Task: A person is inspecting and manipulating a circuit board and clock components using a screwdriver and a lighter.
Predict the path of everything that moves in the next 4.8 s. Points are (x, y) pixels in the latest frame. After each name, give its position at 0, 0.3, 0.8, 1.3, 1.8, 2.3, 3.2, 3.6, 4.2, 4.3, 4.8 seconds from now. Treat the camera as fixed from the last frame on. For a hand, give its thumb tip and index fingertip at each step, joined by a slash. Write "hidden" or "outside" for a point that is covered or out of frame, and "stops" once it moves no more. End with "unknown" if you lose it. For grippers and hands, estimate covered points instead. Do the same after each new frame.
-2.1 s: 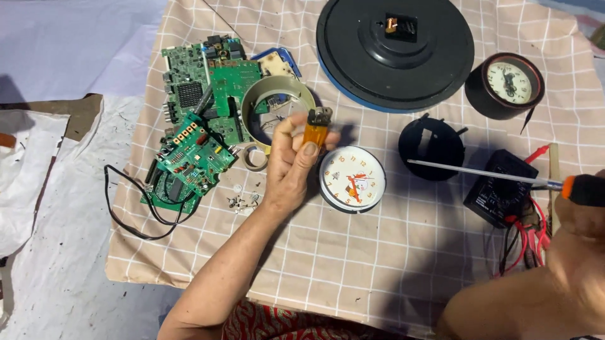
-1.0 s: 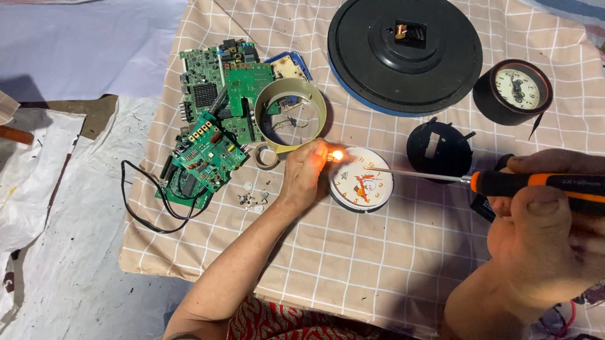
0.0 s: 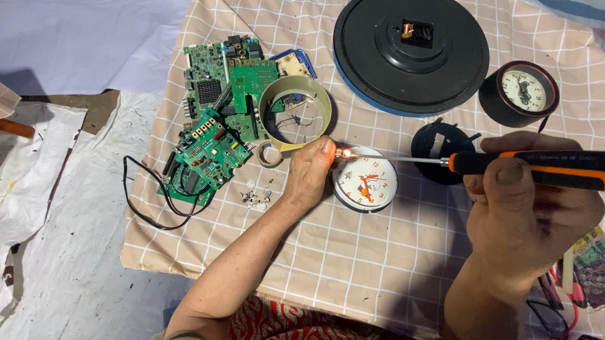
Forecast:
orange lighter: (337, 154) (338, 162) (316, 184) (305, 201) stops
orange and black screwdriver: (473, 163) (474, 164) (467, 162) (460, 168) (455, 172) (451, 173) stops
left hand: (329, 143)/(324, 167) (335, 150)/(326, 171) (321, 206)/(316, 191) (344, 196)/(337, 147) (352, 162)/(343, 151) (353, 163)/(349, 158) stops
right hand: (508, 154)/(489, 174) (511, 153)/(501, 155) (489, 143)/(486, 169) (477, 151)/(478, 163) (468, 156)/(469, 161) (463, 159)/(466, 162) (457, 163)/(459, 166) (455, 167)/(457, 166) (451, 157)/(456, 167) (452, 158)/(458, 166) (466, 157)/(465, 161)

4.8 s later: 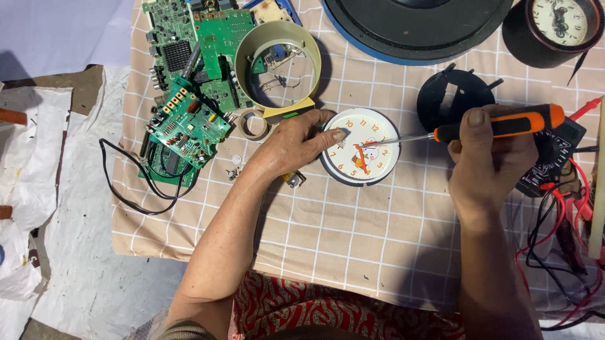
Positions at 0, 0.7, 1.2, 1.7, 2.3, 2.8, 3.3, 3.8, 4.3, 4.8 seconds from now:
left hand: (341, 134)/(337, 123) (342, 142)/(336, 125) (350, 153)/(337, 112) (350, 152)/(336, 112) (349, 147)/(338, 114) (358, 143)/(336, 117) (359, 146)/(338, 118) (360, 149)/(340, 120) (360, 147)/(339, 120) (355, 136)/(340, 121)
right hand: (479, 111)/(477, 117) (491, 113)/(488, 118) (482, 114)/(481, 115) (479, 117)/(479, 116) (476, 117)/(475, 117) (474, 118)/(470, 123) (472, 119)/(472, 121) (474, 118)/(473, 118) (488, 111)/(486, 128) (492, 110)/(487, 140)

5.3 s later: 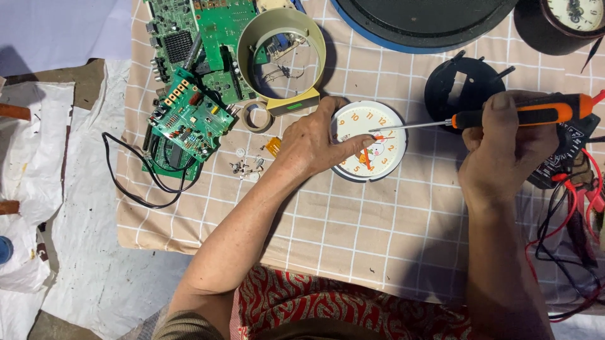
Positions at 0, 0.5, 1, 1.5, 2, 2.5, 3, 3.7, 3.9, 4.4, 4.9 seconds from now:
orange and black screwdriver: (475, 119) (472, 118) (480, 115) (486, 95) (438, 84) (411, 99) (418, 91) stops
left hand: (369, 141)/(342, 111) (369, 140)/(340, 113) (363, 123)/(345, 112) (350, 116)/(340, 123) (344, 123)/(341, 118) (345, 121)/(338, 113) (326, 117)/(330, 122) (327, 121)/(330, 116) (329, 121)/(332, 116) (325, 116)/(331, 116) (320, 117)/(330, 116)
right hand: (501, 97)/(499, 125) (497, 95)/(494, 125) (508, 95)/(508, 116) (519, 82)/(522, 102) (469, 85)/(455, 78) (422, 111)/(426, 99) (489, 83)/(485, 100) (505, 81)/(507, 85) (501, 81)/(504, 89) (505, 85)/(505, 92) (501, 87)/(497, 92)

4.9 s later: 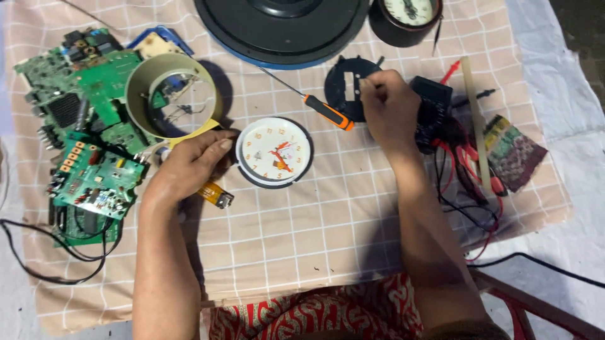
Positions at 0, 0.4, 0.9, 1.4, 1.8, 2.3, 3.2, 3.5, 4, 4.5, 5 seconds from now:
olive green clock housing: (172, 98) (172, 98) (172, 98) (172, 98) (172, 98) (172, 98) (166, 91) (180, 88) (274, 133) (293, 132) (292, 166)
small black round back cover: (354, 89) (354, 89) (354, 89) (354, 89) (365, 64) (368, 71) stops
left hand: (228, 143)/(239, 139) (232, 142)/(243, 139) (238, 144)/(243, 138) (238, 137)/(245, 140) (241, 140)/(247, 140) (232, 140)/(240, 135) (144, 128)/(132, 108) (149, 118)/(140, 95) (223, 157)/(223, 106) (243, 179)/(233, 107) (232, 192)/(249, 115)
right hand: (367, 83)/(367, 87) (400, 73)/(395, 75) (369, 85)/(373, 84) (383, 93)/(381, 84) (388, 69)/(394, 68) (381, 81)/(385, 74) (375, 82)/(376, 81) (366, 81)/(364, 81) (328, 146)/(305, 104) (329, 135)/(309, 112) (325, 156)/(297, 116)

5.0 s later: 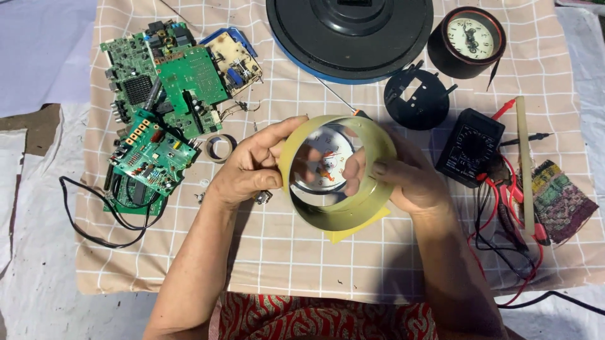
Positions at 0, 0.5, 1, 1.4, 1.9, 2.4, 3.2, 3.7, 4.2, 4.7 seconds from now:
orange lighter: (262, 196) (262, 196) (262, 196) (262, 196) (262, 196) (262, 196) (262, 196) (262, 196) (262, 196) (246, 194)
orange and black screwdriver: (355, 111) (355, 111) (355, 111) (355, 111) (355, 111) (360, 121) (391, 124) (392, 125) (392, 126) (392, 131)
white clock face with orange numerals: (326, 161) (326, 161) (319, 157) (314, 157) (304, 148) stops
olive green clock housing: (337, 174) (405, 187) (410, 198) (401, 204) (381, 209) stops
small roll of tape: (221, 147) (221, 147) (221, 147) (221, 147) (221, 147) (220, 142) (218, 135) (227, 123) stops
left hand: (281, 188)/(306, 120) (296, 162)/(263, 85) (294, 139)/(281, 110) (288, 143)/(284, 111) (278, 130)/(270, 107) (261, 115)/(252, 100) (238, 155)/(218, 124) (227, 135)/(226, 114) (194, 101)/(192, 95) (230, 193)/(241, 176)
right hand: (374, 170)/(349, 128) (450, 168)/(412, 129) (425, 165)/(405, 161) (404, 169)/(393, 163) (389, 154)/(386, 159) (378, 145)/(386, 121) (409, 143)/(418, 125) (405, 146)/(411, 128) (406, 145)/(411, 127) (403, 153)/(405, 134)

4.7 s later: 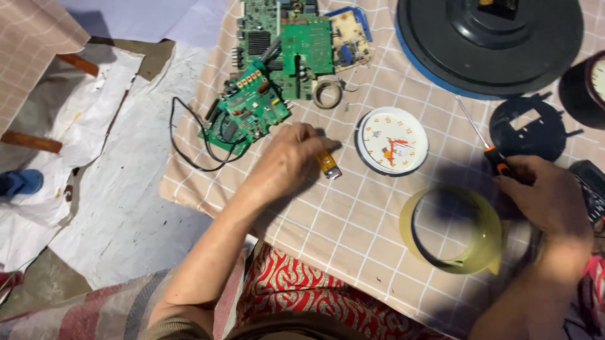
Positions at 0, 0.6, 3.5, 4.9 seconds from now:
orange lighter: (326, 162) (307, 144) (411, 193) (526, 245)
orange and black screwdriver: (492, 154) (522, 114) (335, 130) (335, 130)
left hand: (320, 154)/(336, 142) (306, 149)/(305, 139) (449, 228)/(457, 197) (376, 158)/(359, 150)
right hand: (497, 179)/(505, 162) (520, 173)/(555, 127) outside (542, 262)/(552, 256)

